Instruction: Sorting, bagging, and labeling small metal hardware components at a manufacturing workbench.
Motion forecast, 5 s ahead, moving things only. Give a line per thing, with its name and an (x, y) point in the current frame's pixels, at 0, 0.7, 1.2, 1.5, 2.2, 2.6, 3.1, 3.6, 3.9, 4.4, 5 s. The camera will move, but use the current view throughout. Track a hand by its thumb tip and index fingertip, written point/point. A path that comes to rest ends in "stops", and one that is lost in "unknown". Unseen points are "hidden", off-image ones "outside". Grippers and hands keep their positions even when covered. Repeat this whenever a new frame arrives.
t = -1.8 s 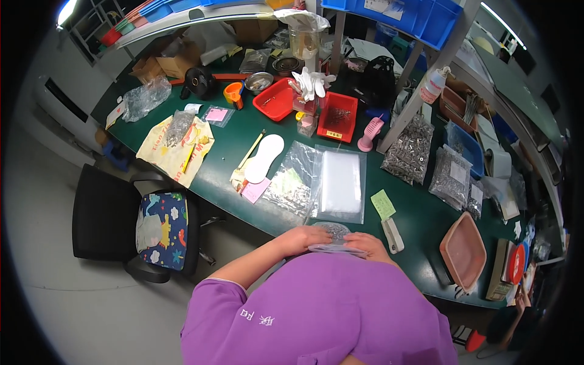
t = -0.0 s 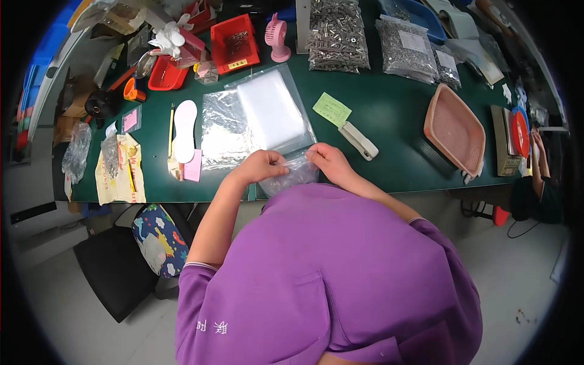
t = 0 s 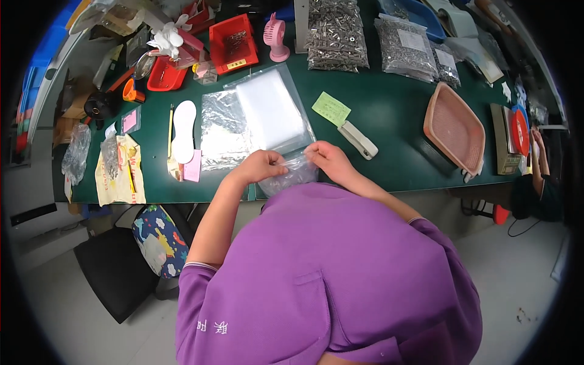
clear zip bag of small metal parts: (292, 173) (294, 179) (294, 182) (302, 179) (302, 183) (290, 180) (288, 183) (291, 181) (295, 175) (284, 185) (291, 179)
left hand: (284, 173)/(282, 168) (290, 171)/(293, 166) (301, 172)/(296, 170) (299, 175)/(296, 172) (297, 190)/(295, 181) (271, 198)/(266, 192) (265, 202)/(262, 197) (276, 199)/(275, 188) (282, 188)/(278, 179) (288, 173)/(294, 175) (269, 190)/(271, 183)
right hand: (309, 155)/(309, 156) (314, 170)/(314, 166) (316, 176)/(316, 171) (319, 176)/(317, 169) (315, 182)/(313, 175) (315, 179)/(318, 171) (322, 178)/(320, 173) (315, 178)/(314, 177) (312, 168)/(312, 169) (313, 180)/(303, 168) (310, 164)/(310, 163)

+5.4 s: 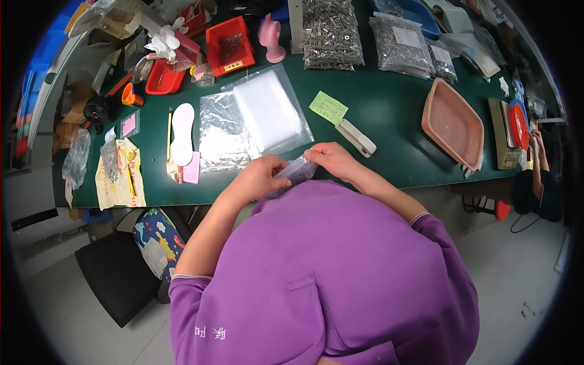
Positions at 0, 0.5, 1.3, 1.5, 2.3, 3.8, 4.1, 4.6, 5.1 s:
clear zip bag of small metal parts: (296, 172) (294, 174) (295, 174) (294, 175) (285, 179) (291, 175) (296, 175) (298, 161) (323, 146)
beige stapler: (356, 138) (351, 134) (289, 122) (292, 134) (280, 138) (308, 115) (357, 138) (365, 144) (365, 144)
left hand: (284, 182)/(285, 170) (287, 177)/(285, 177) (290, 176)/(284, 179) (289, 176)/(284, 178) (275, 185)/(270, 163) (272, 196)/(268, 182) (283, 202)/(281, 167) (299, 179)/(291, 162) (293, 179)/(288, 180)
right hand: (305, 154)/(305, 160) (352, 142)/(360, 127) (280, 134)/(295, 118) (285, 144)/(300, 131) (274, 144)/(289, 134) (298, 116)/(304, 109) (354, 147)/(357, 126) (310, 178)/(312, 159) (314, 170)/(309, 147)

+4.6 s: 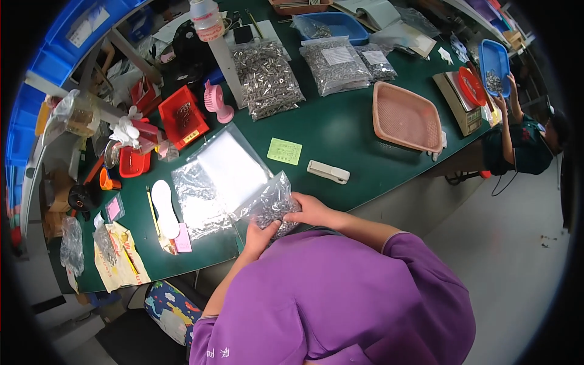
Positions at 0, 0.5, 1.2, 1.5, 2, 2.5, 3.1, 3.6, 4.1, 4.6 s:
clear zip bag of small metal parts: (272, 206) (289, 187) (289, 187) (295, 188) stops
white printed label: (99, 220) (99, 220) (99, 220) (99, 220) (109, 214) (113, 238) (145, 230) (215, 235) (223, 219) (222, 213)
light blue label backing paper: hidden hidden hidden hidden hidden hidden hidden (225, 244) (229, 202) (241, 187)
left hand: (278, 222)/(267, 208) (274, 222)/(270, 224) (158, 257)/(159, 256) (103, 233)/(101, 236) (102, 218)/(101, 224) (102, 240)/(103, 236) (136, 238)/(126, 229) (212, 243)/(206, 237) (218, 232)/(214, 226) (218, 224)/(215, 217)
right hand: (287, 218)/(284, 200) (288, 210)/(277, 192) (289, 215)/(272, 194) (291, 213)/(276, 194) (205, 245)/(199, 242) (121, 233)/(124, 232) (157, 243)/(160, 242) (213, 236)/(212, 235) (222, 226)/(222, 224) (224, 218)/(224, 216)

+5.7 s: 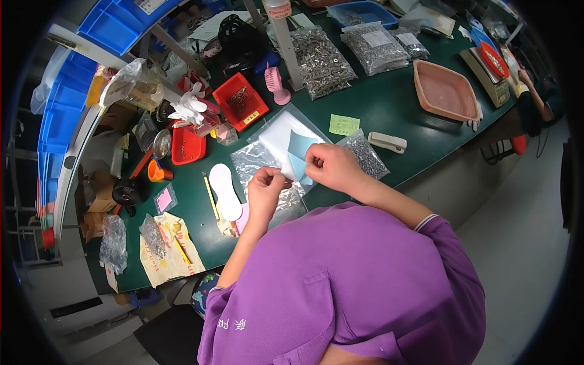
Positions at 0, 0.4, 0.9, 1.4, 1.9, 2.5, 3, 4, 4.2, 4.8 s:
clear zip bag of small metal parts: (365, 157) (365, 157) (365, 157) (355, 162) (355, 163) (352, 161) (357, 161) (372, 143) (401, 124) (424, 36)
white printed label: (287, 185) (255, 190) (324, 174) (362, 159) (362, 158) (362, 155) (363, 155) (390, 138) (415, 114) (432, 32)
light blue label backing paper: (300, 153) (310, 129) (323, 101) stops
left hand: (280, 175)/(281, 173) (240, 197)/(242, 198) (293, 175)/(298, 175) (343, 166)/(339, 169) (343, 165)/(334, 162) (348, 188)/(352, 163) (338, 190)/(339, 166) (358, 159)/(358, 154) (389, 138)/(383, 134) (427, 57)/(409, 47)
right hand: (311, 166)/(313, 163) (323, 133)/(323, 129) (328, 179)/(326, 170) (368, 160)/(373, 146) (367, 159)/(373, 144) (359, 167)/(360, 146) (346, 182)/(346, 160) (391, 145)/(378, 136) (411, 123)/(398, 114) (433, 42)/(424, 35)

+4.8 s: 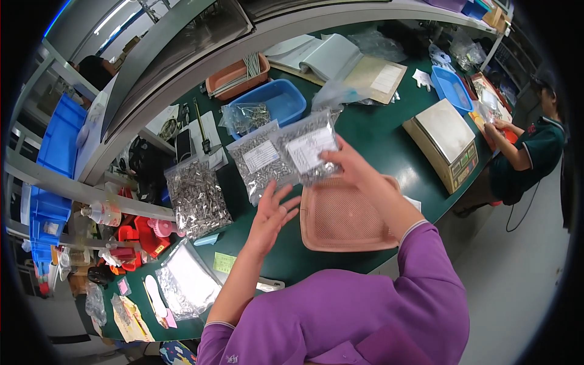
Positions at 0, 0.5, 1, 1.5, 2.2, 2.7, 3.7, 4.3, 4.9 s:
clear zip bag of small metal parts: (310, 148) (317, 136) stops
beige stapler: (269, 285) (269, 285) (269, 285) (260, 286) (268, 262) stops
white printed label: (311, 149) (315, 126) (312, 131) (303, 139) hidden hidden hidden hidden hidden
yellow utility knife: (139, 325) (139, 325) (139, 325) (139, 325) (139, 325) (139, 325) (144, 302) (140, 286) (140, 286)
left hand: (285, 208)/(276, 182) (255, 260)/(251, 247) (261, 275)/(261, 265) (246, 302)/(245, 295) outside outside (135, 331)/(128, 326) stops
right hand: (323, 155)/(318, 139) (330, 138)/(334, 115) (315, 163)/(308, 150) (282, 298)/(263, 285) (230, 282)/(216, 274) (162, 323)/(158, 321) (145, 306)/(141, 303) (154, 309)/(153, 307) (134, 298)/(134, 293)

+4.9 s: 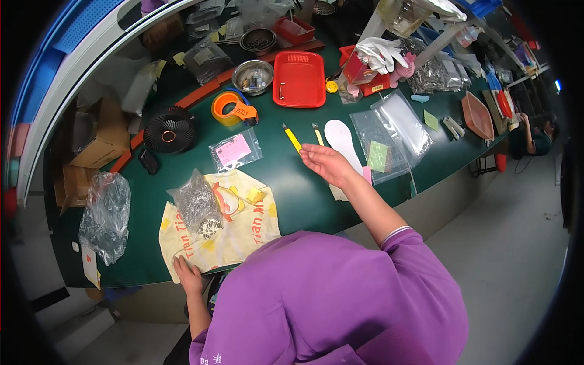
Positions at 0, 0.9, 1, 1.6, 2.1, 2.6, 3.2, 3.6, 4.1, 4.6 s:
open plastic bag of metal pins: (198, 204) (198, 204) (198, 204) (198, 204) (198, 204) (198, 204) (198, 204) (197, 209) (196, 206) (181, 200)
right hand: (311, 152)/(303, 146) (360, 128)/(361, 109) (357, 129)/(358, 113) (376, 120)/(376, 118) (361, 107)/(362, 106) (313, 99)/(308, 102) (248, 188)/(242, 183) (231, 223)/(221, 217) (220, 213)/(219, 211) (195, 187)/(197, 186)

